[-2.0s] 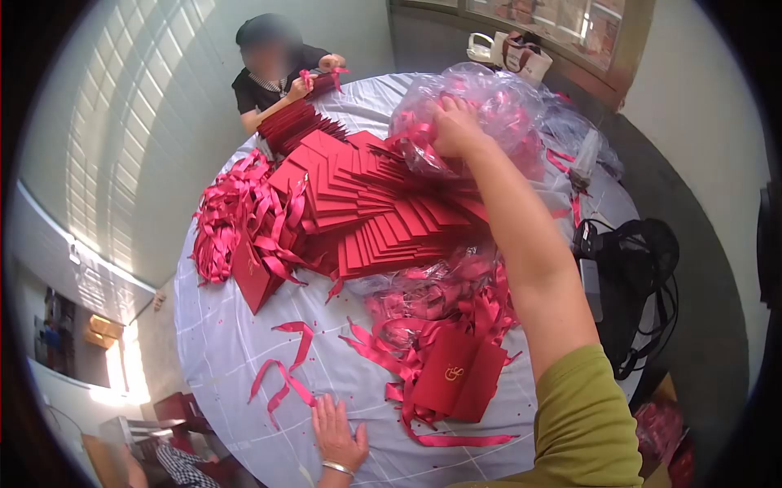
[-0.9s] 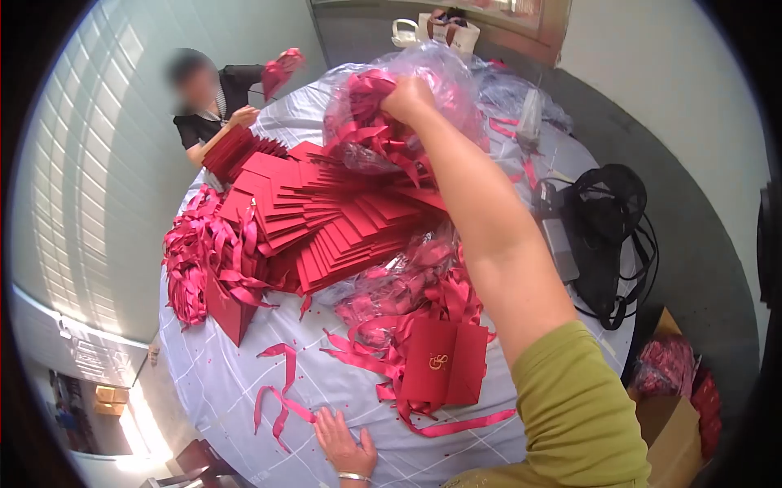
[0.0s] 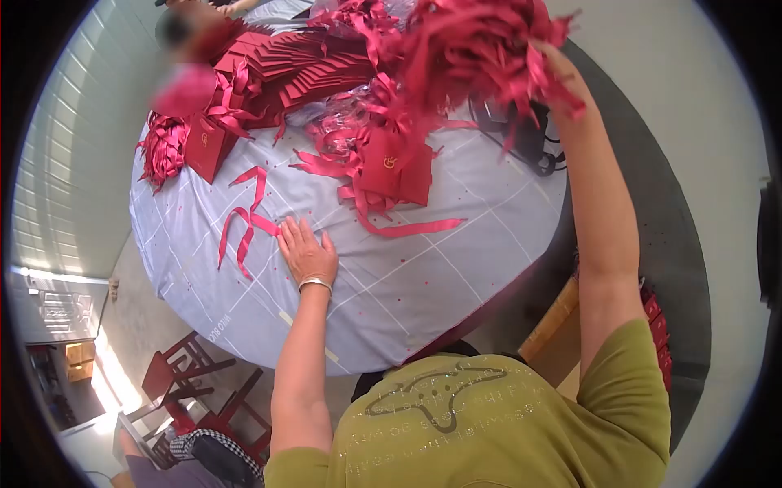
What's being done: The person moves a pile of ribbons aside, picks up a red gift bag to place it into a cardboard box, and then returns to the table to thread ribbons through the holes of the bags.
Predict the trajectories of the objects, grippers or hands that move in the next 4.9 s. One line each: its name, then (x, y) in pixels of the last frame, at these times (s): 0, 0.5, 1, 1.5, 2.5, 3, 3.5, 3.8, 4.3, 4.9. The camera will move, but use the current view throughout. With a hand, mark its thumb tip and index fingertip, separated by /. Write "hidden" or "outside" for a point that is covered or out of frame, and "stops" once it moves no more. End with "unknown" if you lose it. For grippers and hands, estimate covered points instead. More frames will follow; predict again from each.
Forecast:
bunch of pink ribbons: (479, 55) (424, 223) (421, 233) stops
red gift bag with gold logo: (397, 168) (397, 168) (387, 151) (406, 121) (354, 229) (358, 238) (494, 139) (528, 145) (497, 173) (483, 181)
loose pink ribbon strands: (247, 220) (247, 220) (247, 220) (247, 220) (248, 212) (214, 227) hidden hidden hidden hidden
right hand: (525, 39)/(511, 46) (436, 261)/(440, 221) (347, 189)/(364, 169) (392, 141)/(394, 139) (408, 190)/(393, 189) (422, 192)/(404, 190) (541, 160)/(535, 148) (562, 176)/(560, 170) (550, 184)/(547, 175) (529, 185)/(524, 178)

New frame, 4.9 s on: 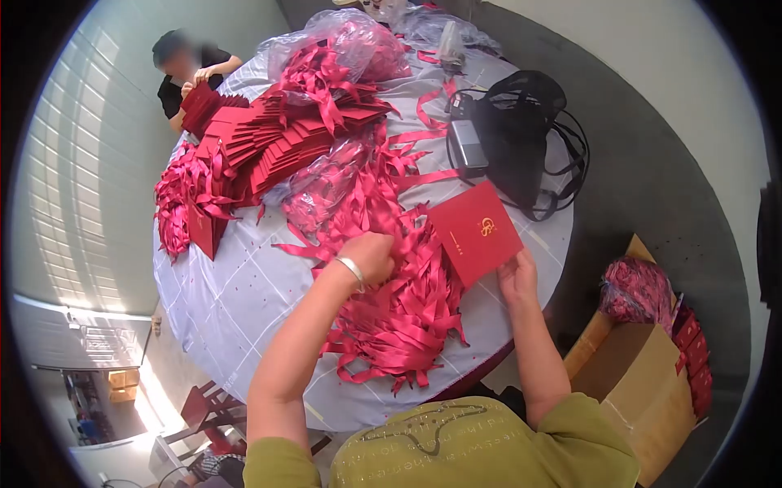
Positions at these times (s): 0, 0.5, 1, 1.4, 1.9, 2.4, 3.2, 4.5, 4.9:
red gift bag with gold logo: (477, 232) (478, 218) (336, 238) stops
clear plastic bag of ribbons: (336, 55) (336, 55) (336, 55) (336, 55) (336, 55) (336, 55) (310, 69) (335, 64) (335, 64)
left hand: (389, 258)/(386, 251) (409, 233)/(401, 216) (298, 281)/(275, 261) stops
right hand: (516, 242)/(509, 234) (522, 231)/(515, 222) (329, 164)/(326, 154) (285, 80)/(309, 58) (296, 88)/(312, 70) (302, 66)/(307, 59) (303, 68)/(303, 66) (310, 122)/(332, 80) (322, 117)/(325, 111)

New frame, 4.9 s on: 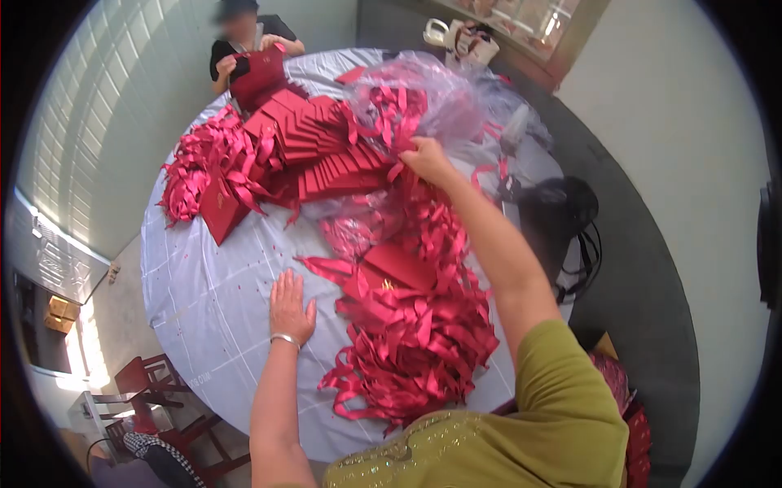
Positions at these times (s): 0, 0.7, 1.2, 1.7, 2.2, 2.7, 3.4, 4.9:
large cardboard box: (605, 439) (605, 439) (605, 439) (605, 439) (605, 439) (605, 439) outside outside
right hand: (402, 154)/(403, 148) (409, 397)/(419, 347) (396, 397)/(391, 350) (412, 420)/(416, 400) (359, 480)/(368, 474) outside outside (259, 364)/(265, 354)

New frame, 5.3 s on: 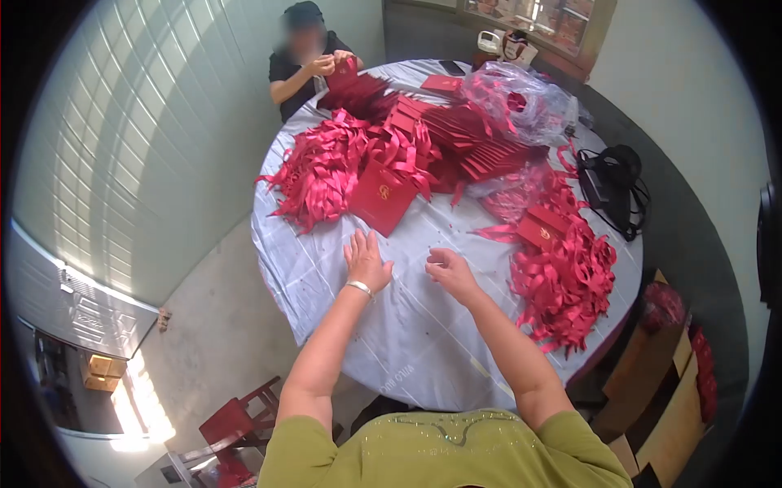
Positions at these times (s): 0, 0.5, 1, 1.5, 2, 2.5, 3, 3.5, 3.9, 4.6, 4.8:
bunch of pink ribbons: (566, 281) (566, 281) (566, 281) (566, 281) (566, 281) (566, 281) (566, 281) (553, 274) (560, 280) (556, 309) (546, 312)
red gift bag with gold logo: (542, 229) (542, 229) (542, 229) (542, 229) (560, 223) (490, 220) (493, 215) (478, 227) (465, 237) stops
left hand: (390, 264)/(369, 230) (331, 202)/(335, 180) (329, 207)/(334, 181) (516, 253)/(533, 229) (549, 215)/(553, 210) (471, 230)/(489, 190) (478, 200)/(499, 181) (582, 210)/(564, 185) (580, 251)/(574, 247) (582, 289)/(586, 287) (556, 286)/(558, 283)
right hand: (427, 265)/(430, 252) (394, 199)/(429, 190) (399, 213)/(434, 194) (572, 260)/(594, 257) (577, 273)/(594, 264) (588, 275)/(594, 265) (585, 276)/(596, 265) (580, 270)/(596, 265) (587, 276)/(603, 266) (578, 305)/(594, 299) (539, 304)/(563, 292)

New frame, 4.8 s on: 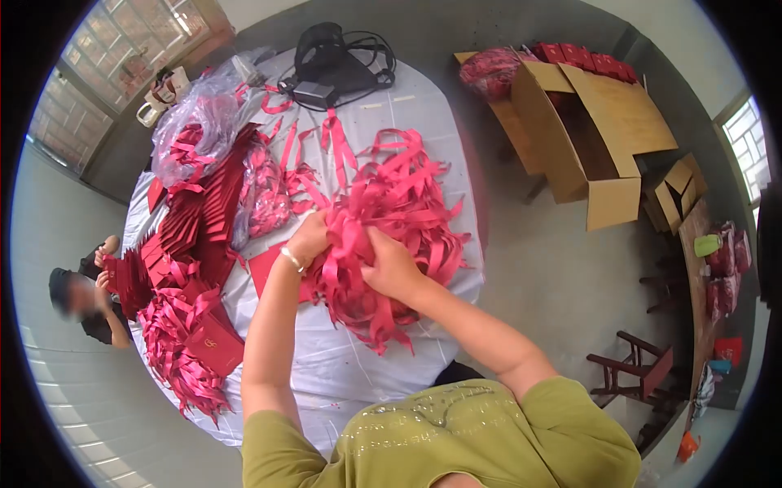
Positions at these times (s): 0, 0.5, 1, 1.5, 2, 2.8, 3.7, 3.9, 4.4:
bunch of pink ribbons: (381, 242) (384, 240) (378, 228) (372, 211) (346, 236) (338, 262) stops
stack of flat red gift bags: (220, 205) (220, 205) (220, 205) (220, 205) (220, 205) (220, 205) (212, 186) (202, 219) (218, 262)
pale checked tablecloth: (330, 348) (346, 365) (362, 348) (365, 323) (292, 357) stops
left hand: (351, 228)/(353, 219) (411, 297)/(381, 228) (388, 260)/(384, 224) (373, 231)/(377, 212) (371, 383)/(328, 361) (268, 413)/(239, 404) (256, 421)/(232, 411) (246, 430)/(222, 427) outside
right hand: (356, 263)/(360, 225) (460, 274)/(475, 282) (469, 292)/(484, 299) (486, 303)/(496, 308) (342, 255)/(345, 194) (224, 310)/(194, 272) (219, 191)/(213, 185) (201, 214)/(201, 214) (235, 258)/(220, 254)

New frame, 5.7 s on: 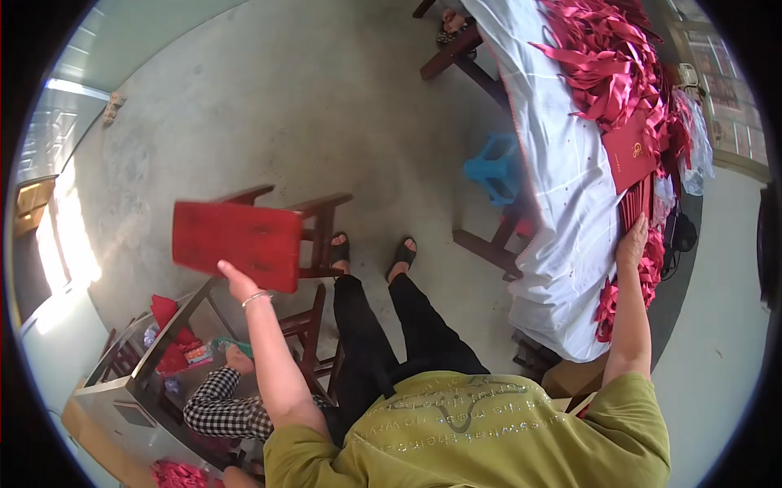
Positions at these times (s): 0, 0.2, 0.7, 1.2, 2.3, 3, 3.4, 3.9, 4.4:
red wooden stool: (241, 242) (301, 204) (374, 209) (365, 222) (362, 217) (321, 206) (314, 201) (466, 173) hidden
left hand: (218, 261)/(236, 255) (272, 220)/(285, 222) (364, 220)/(356, 236) (353, 230)/(345, 235) (389, 212)/(320, 198) (329, 195)/(305, 211) (333, 169)/(310, 168) outside (609, 116)/(627, 119)
right hand: (635, 232)/(645, 212) (634, 232)/(644, 212) (635, 235)/(645, 213) (633, 235)/(645, 214) (632, 238)/(648, 216) (630, 235)/(646, 217) (633, 236)/(649, 216) (659, 180)/(678, 178) (641, 146)/(657, 164)

